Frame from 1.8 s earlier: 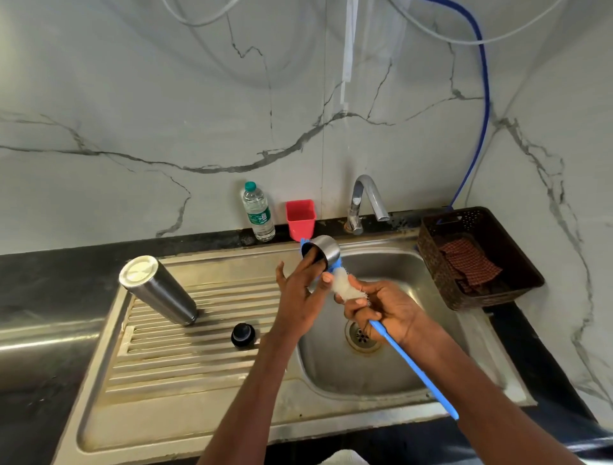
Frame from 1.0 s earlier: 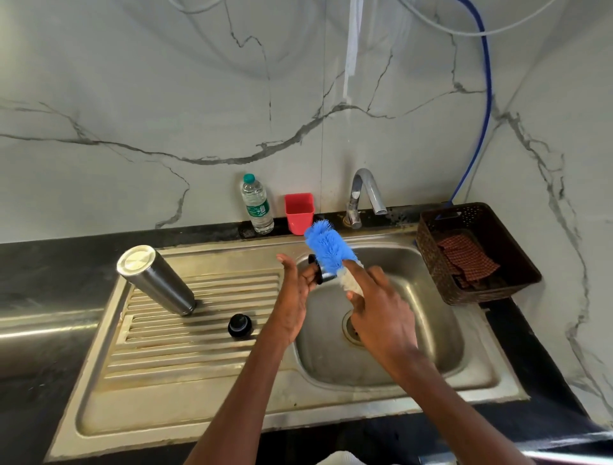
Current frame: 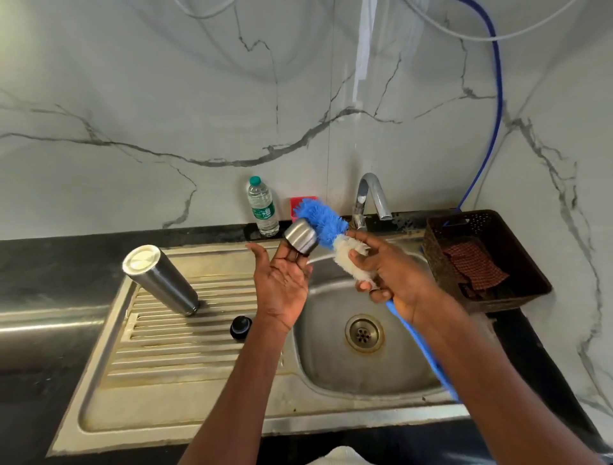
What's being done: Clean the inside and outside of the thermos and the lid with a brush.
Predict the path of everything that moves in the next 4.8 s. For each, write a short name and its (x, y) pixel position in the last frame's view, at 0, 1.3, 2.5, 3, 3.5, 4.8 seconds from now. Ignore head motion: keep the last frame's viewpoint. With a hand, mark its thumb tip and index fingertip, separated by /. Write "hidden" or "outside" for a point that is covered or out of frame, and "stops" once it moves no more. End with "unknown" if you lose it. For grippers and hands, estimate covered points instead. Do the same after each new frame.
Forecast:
steel thermos cup lid: (301, 236) (331, 267) (308, 232) (312, 237) (306, 255) (315, 249)
blue and white bottle brush: (355, 260) (353, 258) (355, 259) (345, 289) (354, 279) (356, 278)
left hand: (257, 237)/(302, 231) (312, 244)/(331, 270) (266, 232)/(307, 228) (307, 247)/(316, 232) (280, 245)/(317, 243) (280, 234)/(320, 237)
right hand: (349, 257)/(346, 234) (355, 266)/(343, 235) (357, 257)/(343, 242) (349, 283)/(339, 274) (348, 287)/(346, 253) (353, 290)/(349, 255)

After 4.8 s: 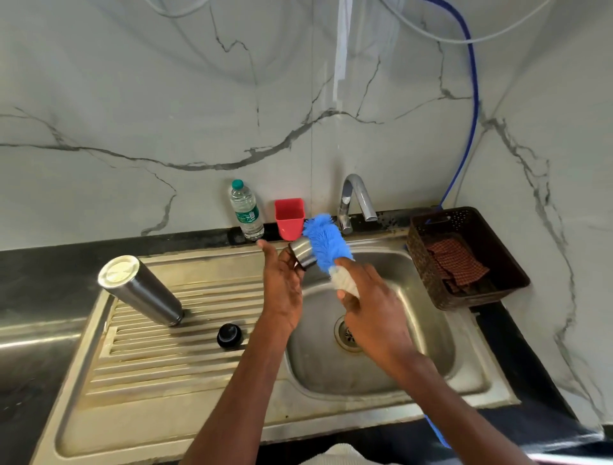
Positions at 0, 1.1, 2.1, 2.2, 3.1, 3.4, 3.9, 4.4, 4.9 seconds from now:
steel thermos cup lid: (302, 252) (295, 262) (182, 354) (174, 357) (207, 326) (207, 324) (201, 324) stops
black thermos stopper: (229, 336) (229, 336) (229, 336) (229, 336) (229, 336) (229, 336) (235, 330) (281, 268) (315, 293)
blue and white bottle brush: (345, 281) (364, 321) (276, 330) (269, 332) (273, 342) (284, 333) (303, 318) (334, 282) (360, 272)
left hand: (266, 238)/(306, 240) (285, 249)/(314, 250) (207, 356)/(168, 357) (200, 361)/(159, 358) (198, 338)/(202, 313) (198, 344)/(199, 306) (244, 336)/(231, 328) (274, 276)/(281, 266) (314, 294)/(307, 288)
right hand: (342, 293)/(337, 258) (361, 336)/(355, 295) (268, 342)/(275, 310) (260, 347)/(267, 313) (264, 358)/(274, 328) (277, 345)/(286, 321) (296, 325)/(302, 304) (335, 299)/(334, 261) (355, 287)/(366, 248)

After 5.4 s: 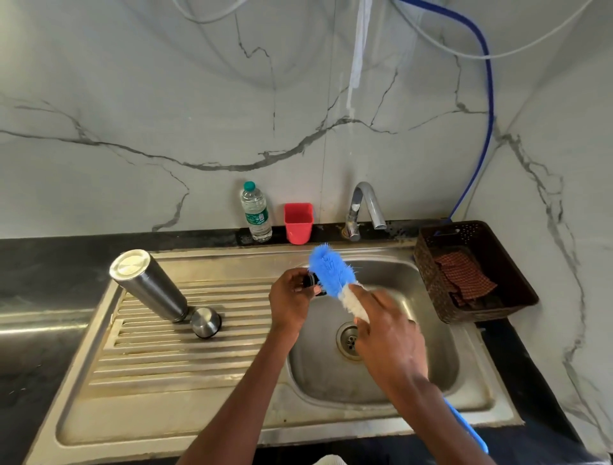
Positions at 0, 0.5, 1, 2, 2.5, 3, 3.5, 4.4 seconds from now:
black thermos stopper: (315, 282) (320, 283) (330, 290) (316, 275) (304, 277) (318, 276) (315, 277) (329, 272)
blue and white bottle brush: (353, 302) (356, 289) (363, 292) (352, 300) (346, 307) (351, 281) (351, 288) (346, 308)
left hand: (318, 291)/(311, 274) (322, 295)/(316, 276) (325, 302)/(323, 279) (323, 288)/(312, 278) (303, 279)/(308, 282) (312, 278)/(307, 278) (315, 282)/(315, 280) (319, 288)/(314, 271)
right hand: (361, 320)/(350, 281) (365, 303)/(352, 272) (372, 305)/(358, 279) (352, 311)/(351, 279) (355, 326)/(339, 289) (369, 314)/(344, 276) (352, 300)/(347, 266) (349, 313)/(349, 303)

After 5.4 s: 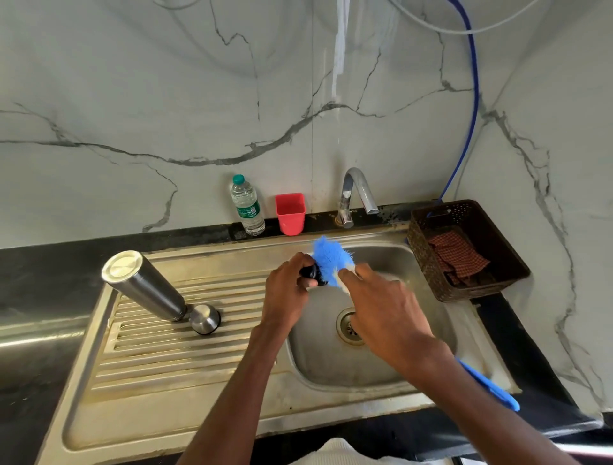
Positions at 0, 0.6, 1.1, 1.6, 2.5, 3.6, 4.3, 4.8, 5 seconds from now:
black thermos stopper: (313, 273) (307, 243) (322, 258) (317, 283) (320, 275) (301, 258) (306, 258) (313, 266) (309, 251)
blue and white bottle brush: (346, 280) (348, 286) (347, 293) (351, 293) (350, 285) (352, 312) (350, 296) (352, 282) (351, 287)
left hand: (309, 281)/(311, 265) (308, 259)/(295, 252) (307, 279)/(311, 255) (314, 290)/(313, 279) (321, 286)/(311, 278) (289, 275)/(293, 256) (298, 274)/(292, 259) (308, 275)/(306, 261) (306, 267)/(297, 256)
right hand: (361, 304)/(343, 280) (351, 292)/(347, 277) (351, 293)/(332, 295) (355, 302)/(350, 272) (354, 296)/(351, 267) (356, 315)/(351, 302) (357, 305)/(340, 289) (359, 300)/(349, 263) (357, 285)/(348, 272)

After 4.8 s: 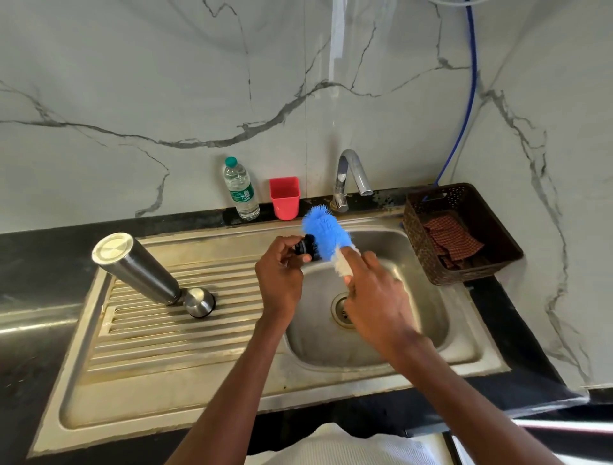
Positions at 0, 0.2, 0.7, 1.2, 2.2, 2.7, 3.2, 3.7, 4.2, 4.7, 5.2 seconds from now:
black thermos stopper: (306, 247) (303, 233) (293, 258) (283, 264) (289, 260) (303, 262) (309, 252) (311, 252) (299, 257) (295, 256) (291, 249)
blue and white bottle brush: (345, 263) (344, 268) (360, 295) (362, 281) (331, 270) (334, 263) (348, 256) (343, 287) (333, 297) (334, 266) (343, 264)
left hand: (302, 257)/(300, 242) (299, 249)/(290, 237) (290, 255)/(284, 252) (281, 254)/(294, 254) (293, 255)/(290, 253) (312, 259)/(304, 251) (308, 249)/(301, 245) (313, 267)/(304, 240) (294, 275)/(300, 241) (303, 264)/(298, 244) (294, 263)/(279, 245)
right hand: (351, 280)/(342, 243) (350, 266)/(341, 253) (353, 299)/(352, 294) (350, 297)/(360, 259) (346, 290)/(322, 255) (338, 277)/(326, 245) (343, 257)/(339, 243) (338, 285)/(332, 284) (330, 292)/(325, 302) (335, 280)/(333, 247) (338, 269)/(330, 260)

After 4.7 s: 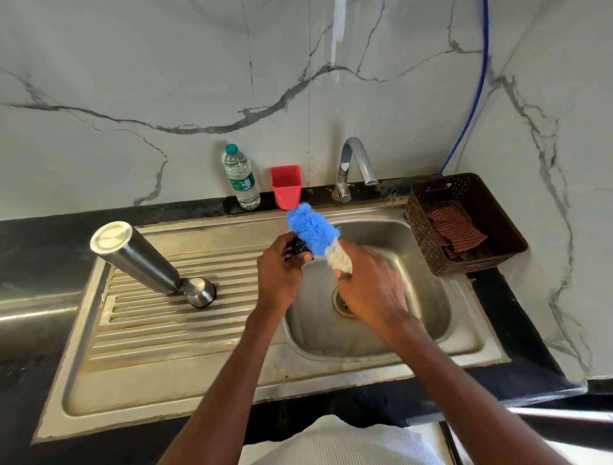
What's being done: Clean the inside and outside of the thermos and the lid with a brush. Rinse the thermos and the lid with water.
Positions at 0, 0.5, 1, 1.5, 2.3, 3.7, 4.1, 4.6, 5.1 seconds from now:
black thermos stopper: (298, 246) (294, 240) (237, 270) (248, 283) (227, 290) hidden hidden hidden hidden
blue and white bottle brush: (338, 257) (347, 256) (329, 289) (311, 284) (332, 287) (284, 141) (288, 145) stops
left hand: (306, 255)/(301, 235) (297, 254)/(281, 235) (241, 285)/(231, 262) (250, 292)/(243, 267) (275, 280)/(265, 256) (263, 258)/(260, 233) stops
right hand: (339, 271)/(338, 238) (342, 260)/(334, 251) (320, 293)/(320, 283) (304, 297)/(309, 267) (333, 283)/(325, 281) (280, 136)/(284, 133) (280, 150)/(295, 137) (275, 155)/(303, 132) (280, 162)/(309, 141)

